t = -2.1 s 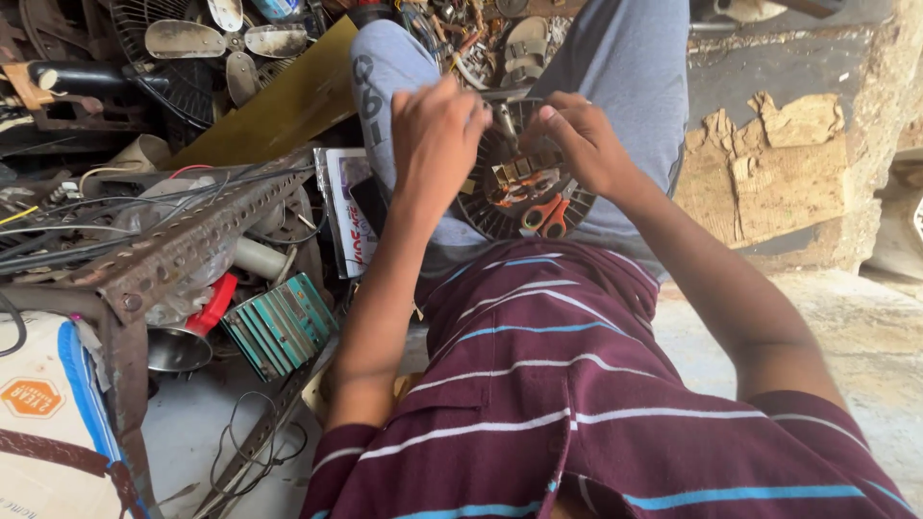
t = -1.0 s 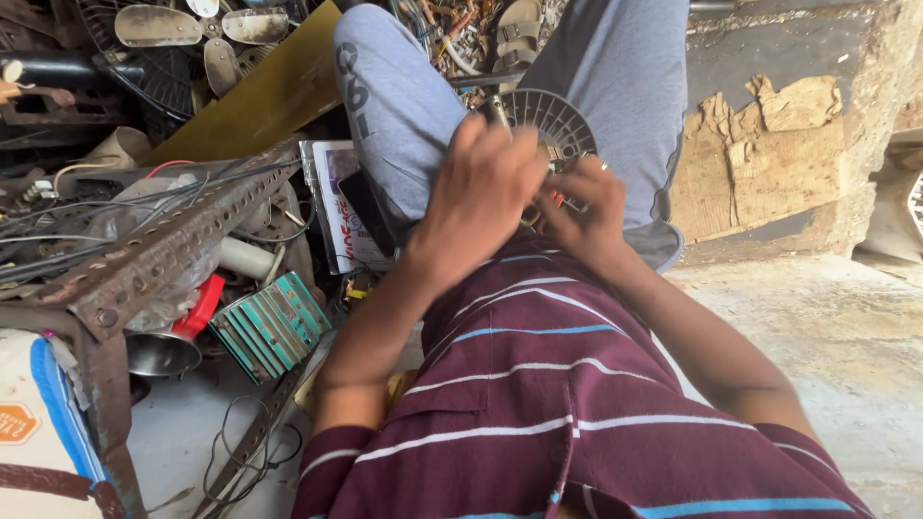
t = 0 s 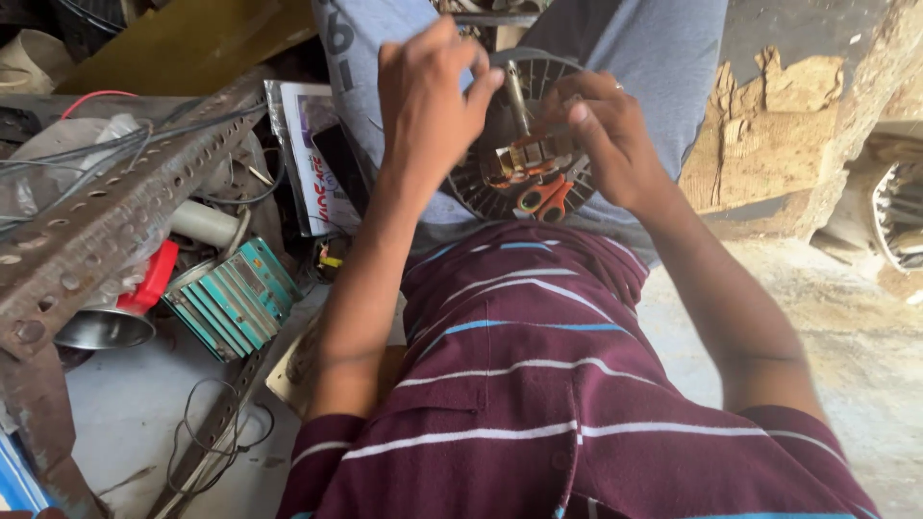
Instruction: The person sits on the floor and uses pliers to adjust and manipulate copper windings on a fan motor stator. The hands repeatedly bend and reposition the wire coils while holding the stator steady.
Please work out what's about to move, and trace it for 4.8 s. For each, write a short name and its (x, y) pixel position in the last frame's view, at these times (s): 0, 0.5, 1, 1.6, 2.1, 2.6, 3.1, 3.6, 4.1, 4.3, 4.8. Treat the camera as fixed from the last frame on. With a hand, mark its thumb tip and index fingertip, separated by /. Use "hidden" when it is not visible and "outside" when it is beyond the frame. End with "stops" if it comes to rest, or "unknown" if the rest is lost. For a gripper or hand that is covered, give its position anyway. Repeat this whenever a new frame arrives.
fan motor stator with copper windings and shaft: (528, 156) (539, 149) (537, 176) (557, 147) (538, 169) (530, 165) (543, 153) (531, 154) (542, 158) (544, 156) (551, 167)
left hand: (504, 73)/(479, 76) (511, 220)/(520, 218) (516, 256)/(507, 261) (549, 207)/(541, 208) (550, 104)/(542, 95) (527, 104)/(510, 97) (525, 231)/(533, 200) (560, 98)/(547, 92) (536, 69)/(521, 65) (519, 182)/(508, 169) (505, 182)/(500, 176)
right hand: (580, 115)/(547, 119) (566, 169)/(567, 145) (536, 231)/(528, 206) (545, 200)/(551, 187) (544, 197)/(547, 190) (572, 119)/(536, 140) (556, 180)/(550, 161) (540, 175)/(544, 183) (597, 104)/(549, 126) (584, 95)/(546, 126) (567, 197)/(579, 167)

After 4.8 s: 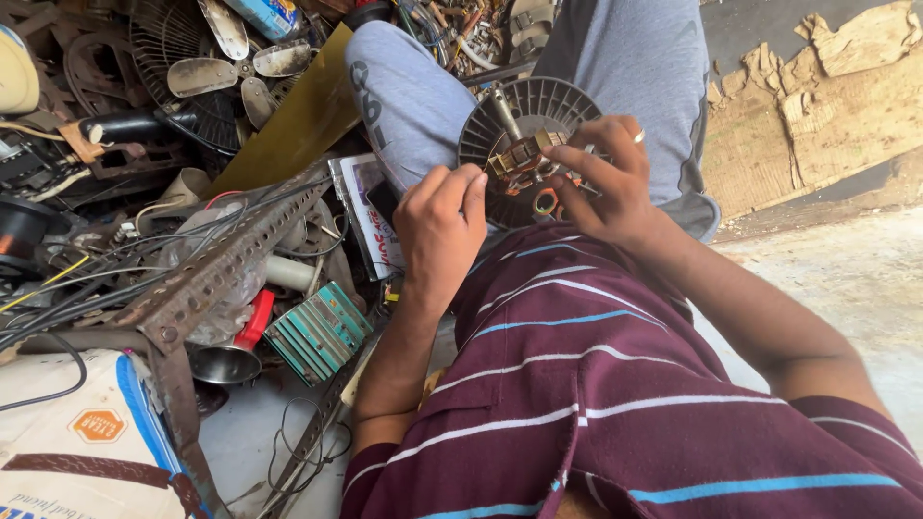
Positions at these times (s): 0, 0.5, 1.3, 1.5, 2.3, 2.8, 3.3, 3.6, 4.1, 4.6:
fan motor stator with copper windings and shaft: (526, 156) (518, 161) (522, 149) (523, 155) (519, 146) (520, 158) (516, 146) (528, 146) (502, 128) (506, 133)
left hand: (485, 178)/(481, 174) (527, 205)/(521, 185) (535, 83)/(516, 83) (506, 88)/(491, 85) (490, 175)/(481, 178) (530, 202)/(523, 178) (508, 206)/(511, 207) (523, 81)/(507, 77) (478, 153)/(467, 158) (498, 204)/(497, 210)
right hand: (552, 179)/(548, 149) (512, 137)/(514, 135) (541, 171)/(549, 172) (557, 134)/(560, 127) (545, 169)/(540, 143) (510, 122)/(514, 121) (536, 203)/(531, 182) (538, 170)/(544, 173) (507, 83)/(507, 118) (531, 182)/(521, 167)

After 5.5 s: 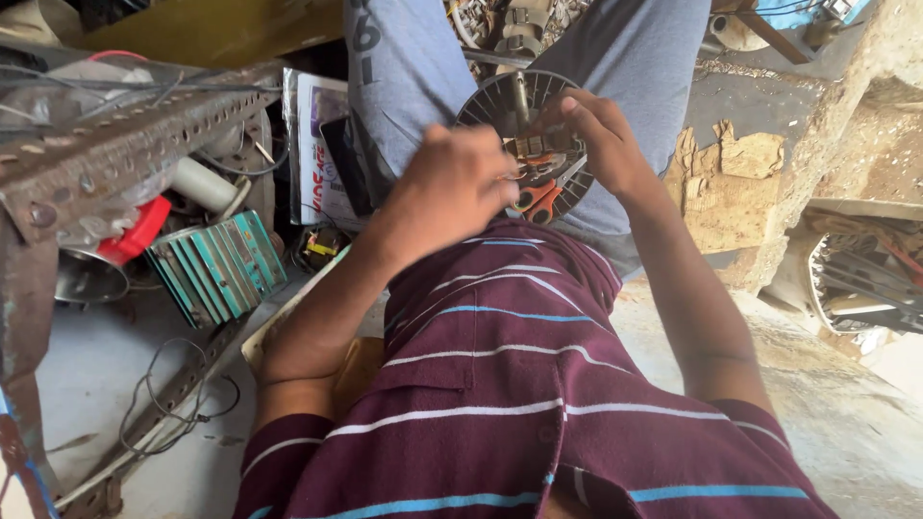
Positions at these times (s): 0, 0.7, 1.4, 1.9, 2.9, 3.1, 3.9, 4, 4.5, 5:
fan motor stator with copper windings and shaft: (532, 150) (535, 163) (529, 155) (550, 166) (537, 152) (539, 160) (535, 156) (532, 158) (540, 149) (551, 168)
left hand: (512, 195)/(502, 184) (555, 93)/(543, 99) (519, 230)/(522, 209) (557, 124)/(553, 130) (503, 216)/(499, 227) (509, 220)/(504, 230) (536, 100)/(528, 98) (524, 95)/(514, 93) (516, 221)/(514, 208) (553, 140)/(543, 140)
right hand: (563, 103)/(536, 126) (540, 192)/(548, 188) (557, 151)/(555, 124) (537, 199)/(545, 191) (531, 208)/(528, 194) (531, 223)/(520, 190) (552, 178)/(550, 181) (577, 152)/(576, 154) (572, 112)/(559, 111) (540, 196)/(533, 196)

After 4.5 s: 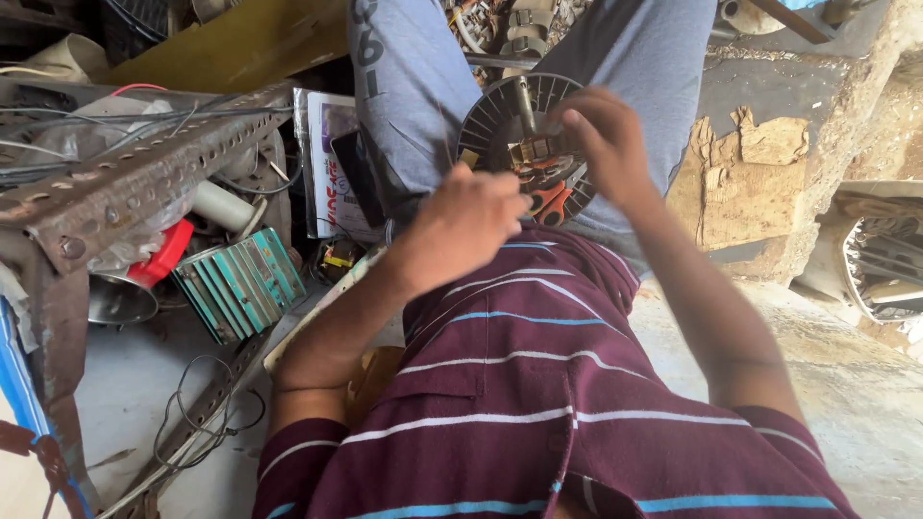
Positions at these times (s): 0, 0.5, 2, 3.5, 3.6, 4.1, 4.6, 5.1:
fan motor stator with copper windings and shaft: (538, 153) (552, 170) (528, 159) (529, 179) (527, 176) (538, 169) (533, 178) (532, 170)
left hand: (518, 225)/(516, 212) (549, 143)/(539, 143) (512, 214)/(502, 224) (525, 202)/(517, 212) (525, 199)/(516, 209) (540, 207)/(531, 208) (540, 221)/(530, 228) (539, 223)/(527, 231)
right hand: (568, 114)/(555, 114) (541, 199)/(535, 199) (527, 171)/(535, 165) (521, 182)/(523, 144) (526, 187)/(525, 147) (530, 186)/(524, 157) (570, 96)/(562, 81) (541, 110)/(540, 95)

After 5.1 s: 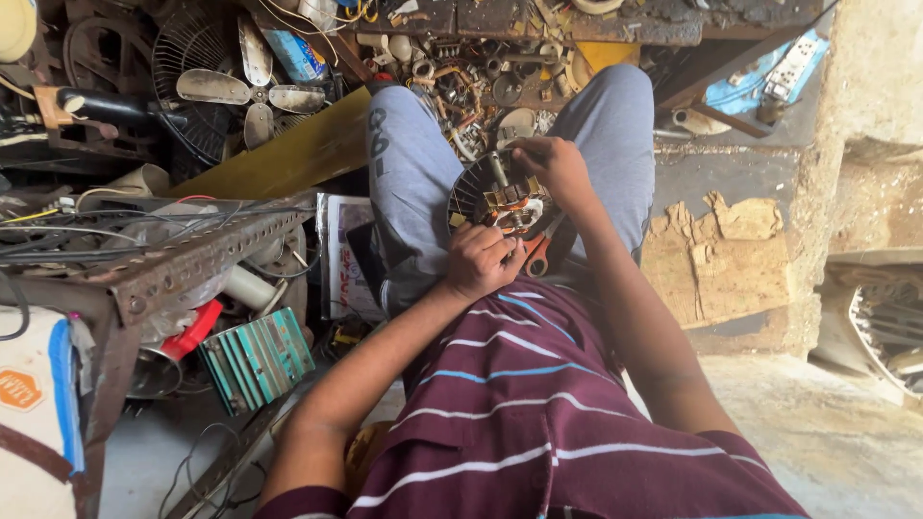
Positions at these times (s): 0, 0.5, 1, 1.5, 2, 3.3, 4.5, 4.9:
left hand: (520, 242)/(510, 249) (519, 238)/(511, 241) (524, 239)/(520, 238) (528, 247)/(520, 250) (515, 243)/(505, 252) (480, 124)/(463, 126) (491, 142)/(481, 138) (497, 230)/(494, 215)
right hand: (516, 154)/(515, 144) (515, 140)/(515, 132) (513, 132)/(509, 125) (521, 131)/(519, 116) (522, 235)/(505, 213) (546, 149)/(515, 168) (542, 164)/(531, 171) (529, 145)/(519, 161)

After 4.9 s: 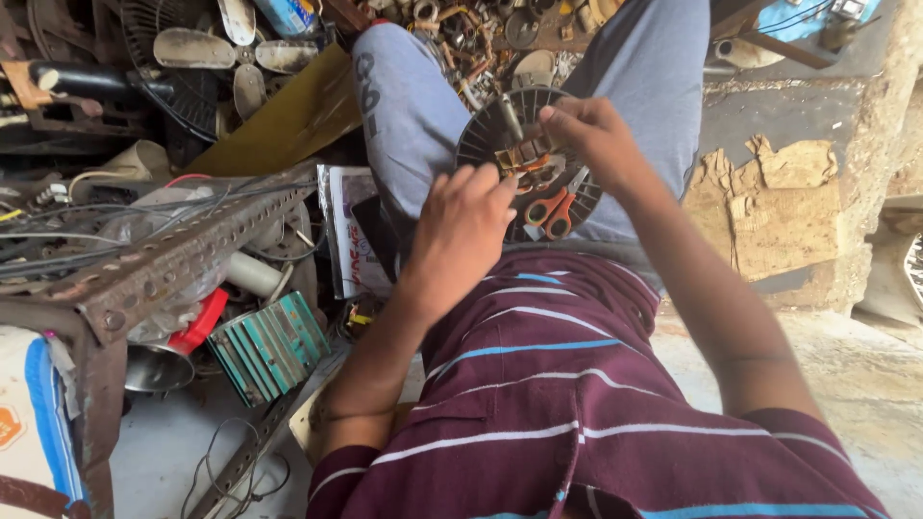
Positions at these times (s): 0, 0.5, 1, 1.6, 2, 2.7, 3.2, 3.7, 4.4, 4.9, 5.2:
left hand: (512, 210)/(508, 194) (498, 188)/(492, 186) (507, 224)/(513, 223) (537, 98)/(520, 91) (530, 99)/(513, 89) (488, 91)/(472, 92) (523, 223)/(516, 217) (501, 91)/(487, 80) (525, 239)/(521, 227) (532, 89)/(520, 81) (532, 81)/(516, 77)
right hand: (544, 109)/(532, 128) (536, 131)/(514, 138) (528, 188)/(511, 175) (532, 175)/(536, 175) (534, 175)/(537, 179) (554, 99)/(530, 130) (539, 208)/(524, 188) (539, 168)/(546, 162) (536, 206)/(523, 192) (531, 183)/(534, 187) (534, 185)/(535, 187)

